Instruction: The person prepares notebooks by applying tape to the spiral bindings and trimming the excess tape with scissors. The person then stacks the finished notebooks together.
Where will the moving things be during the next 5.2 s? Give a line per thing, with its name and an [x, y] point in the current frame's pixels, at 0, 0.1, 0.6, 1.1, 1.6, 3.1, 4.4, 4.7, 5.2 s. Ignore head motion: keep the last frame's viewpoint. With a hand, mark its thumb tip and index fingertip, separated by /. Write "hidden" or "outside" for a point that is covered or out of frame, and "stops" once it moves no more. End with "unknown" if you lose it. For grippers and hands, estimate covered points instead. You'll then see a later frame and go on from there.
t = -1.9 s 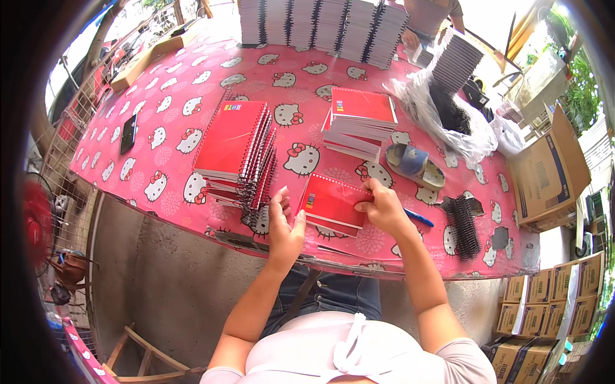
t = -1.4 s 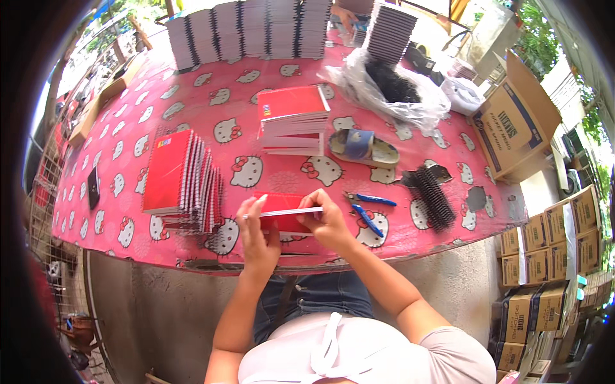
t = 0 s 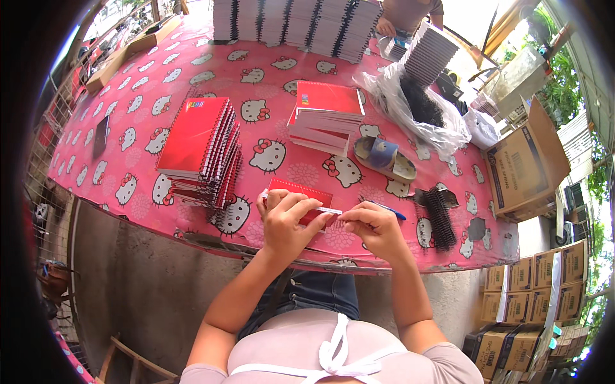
red pocket notebook: [306, 208] [307, 209] [307, 209] [305, 209] [312, 210] [323, 202] [300, 201] [194, 139] [194, 139]
blue slide sandal: [384, 158] [384, 158] [384, 158] [384, 158] [418, 174] [399, 149] [394, 152] stops
blue-handled cutting pliers: [389, 211] [389, 211] [389, 211] [389, 211] [389, 211] [389, 211] [322, 255] [382, 207] [378, 212]
black spiral binding coil: [348, 217] [359, 214] [355, 219] [331, 213] [332, 213] [326, 197] [309, 199] [172, 130] [172, 130]
left hand: [325, 216]/[318, 206] [325, 216]/[318, 206] [326, 219]/[318, 207] [324, 221]/[319, 206] [327, 219]/[314, 204] [296, 198]/[293, 185] [290, 218]/[288, 215] [153, 146]/[154, 153] outside
right hand: [348, 226]/[346, 214] [355, 219]/[355, 206] [348, 219]/[350, 208] [343, 209]/[344, 205] [388, 179]/[392, 170] [401, 167]/[417, 159] [344, 246]/[328, 236] [380, 213]/[388, 199] [378, 218]/[388, 204]

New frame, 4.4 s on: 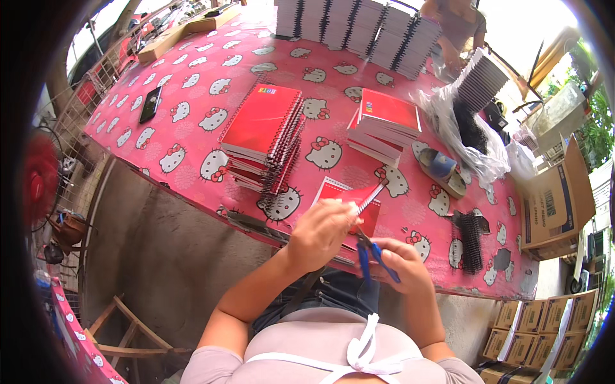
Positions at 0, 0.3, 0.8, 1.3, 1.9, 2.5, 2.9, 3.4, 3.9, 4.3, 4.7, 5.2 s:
red pocket notebook: [356, 200] [265, 120] stops
red pocket notebook: [344, 205] [344, 205] [344, 205] [344, 205] [343, 203] [345, 204] [348, 199] [370, 217] [366, 212] [366, 210] [363, 209] [343, 215]
blue-handled cutting pliers: [370, 253] [425, 220] [421, 226] [427, 231] stops
black spiral binding coil: [368, 199] [243, 107] [243, 107] [243, 107] [243, 107] [243, 107] [243, 107] [243, 107] [243, 107] [243, 107] [243, 107] hidden
black spiral binding coil: hidden hidden hidden hidden hidden hidden hidden hidden hidden [417, 223] [398, 233] [387, 231]
left hand: [347, 213]/[349, 209] [222, 118]/[220, 126] outside outside outside outside [381, 313]/[376, 263] [343, 225]/[349, 199] [365, 228]/[365, 221] [371, 233]/[370, 223] [374, 234]/[368, 224] [377, 233]/[375, 221]
right hand: [388, 250]/[374, 238] [421, 227]/[430, 215] [418, 232]/[429, 220] [399, 215]/[408, 200] [365, 214]/[375, 191] [362, 215]/[376, 195] [372, 214]/[383, 200] [367, 229]/[385, 221] [386, 234]/[393, 225] [424, 233]/[423, 220] [394, 237]/[399, 225] [393, 235]/[397, 230]

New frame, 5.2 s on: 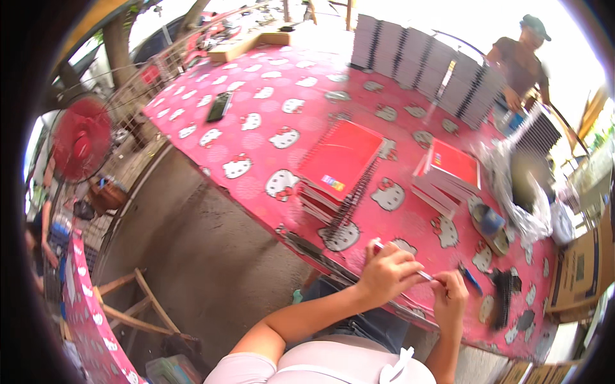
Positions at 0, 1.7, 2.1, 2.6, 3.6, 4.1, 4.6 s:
red pocket notebook: [406, 266] [404, 270] [406, 271] [410, 271] [403, 265] [411, 265] [393, 244]
blue slide sandal: [489, 226] [493, 219] [471, 273] [478, 274] [424, 243] [504, 216] [482, 234]
blue-handled cutting pliers: [468, 278] [468, 278] [468, 278] [468, 278] [468, 278] [468, 278] [452, 287]
black spiral binding coil: [429, 277] [426, 282] [424, 283] [421, 273] [407, 253] [418, 259] [411, 246]
left hand: [420, 279]/[421, 267] [414, 283]/[415, 264] [413, 284]/[414, 269] [416, 280]/[421, 253] [386, 250]/[392, 233] [398, 256]/[399, 244] [396, 274]/[397, 265]
right hand: [433, 282]/[437, 279] [492, 239]/[501, 235] [475, 267]/[477, 254] [448, 271]/[456, 258] [430, 250]/[436, 233] [493, 241]/[504, 233] [438, 298]/[451, 282]

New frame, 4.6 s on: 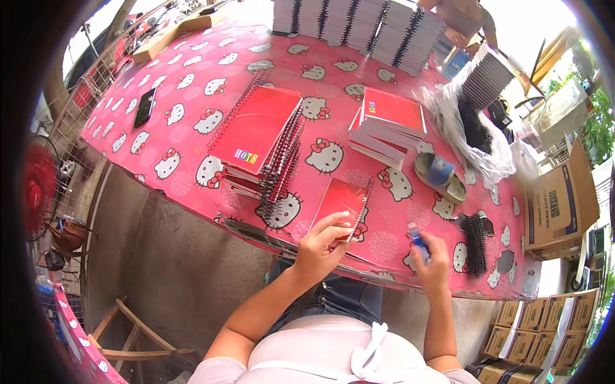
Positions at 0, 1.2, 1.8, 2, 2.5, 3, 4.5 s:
red pocket notebook: [341, 208] [315, 163] [277, 122] [275, 125] [287, 133] [422, 307] [414, 293]
blue-handled cutting pliers: [419, 243] [451, 246] stops
stack of red spiral notebooks: [259, 147] [259, 147] [281, 140] [278, 141] [289, 138] [445, 279] [439, 287]
black spiral binding coil: [362, 206] [297, 171] hidden hidden hidden hidden hidden
left hand: [352, 239]/[351, 230] [251, 166]/[226, 127] [270, 80]/[283, 106] [291, 95]/[277, 106] [288, 123]/[257, 84] [404, 302]/[460, 230] [401, 300]/[456, 247]
right hand: [406, 256]/[417, 237] [344, 161]/[341, 136] [304, 100]/[293, 118] [317, 96]/[289, 113] [323, 122]/[335, 110] [400, 310]/[480, 293] [404, 302]/[468, 305]

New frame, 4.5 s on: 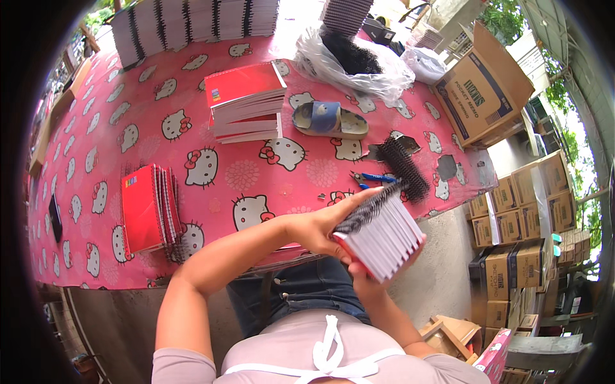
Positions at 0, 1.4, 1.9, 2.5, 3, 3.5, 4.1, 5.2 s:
red pocket notebook: [354, 255] [251, 182] [242, 190] stops
stack of red spiral notebooks: [379, 233] [257, 188] [246, 197] stops
stack of red spiral notebooks: [150, 210] [150, 210] [152, 208] [147, 270] [402, 236] [392, 232] stops
left hand: [346, 268]/[374, 187] [253, 170]/[220, 177] [132, 182]/[145, 188] [140, 280]/[131, 244] [385, 281]/[385, 191] [378, 269]/[381, 184] [379, 258]/[375, 184] [378, 261]/[380, 190]
right hand: [347, 272]/[422, 237] [241, 159]/[295, 109] [156, 214]/[185, 199] [164, 306]/[176, 224] [368, 276]/[422, 226] [360, 278]/[428, 229] [359, 277]/[399, 228] [367, 255]/[379, 231]

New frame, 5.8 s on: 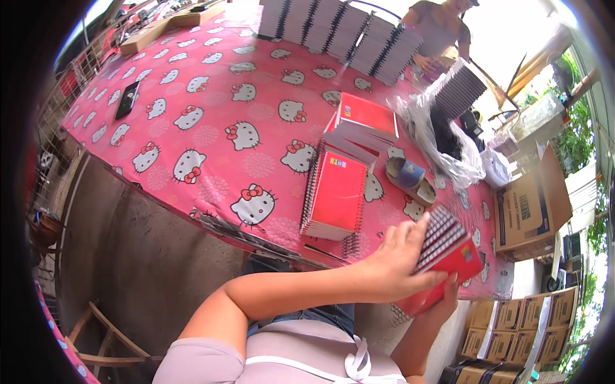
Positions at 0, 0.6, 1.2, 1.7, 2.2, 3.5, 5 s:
stack of red spiral notebooks: [336, 197] [336, 197] [332, 189] [329, 187] [335, 194] [237, 161] [220, 150]
stack of red spiral notebooks: [437, 259] [352, 188] [352, 183] [348, 177] [366, 179] [250, 122] [207, 123]
left hand: [446, 277]/[418, 216] [364, 157]/[327, 151] [356, 237]/[321, 167] [354, 231]/[317, 169] outside outside/[238, 356] [318, 111]/[318, 115]
right hand: [452, 272]/[446, 252] [391, 158]/[373, 164] [408, 168]/[381, 161] [392, 177]/[373, 170] [380, 207]/[368, 198] [271, 147]/[261, 141] [393, 148]/[377, 145]

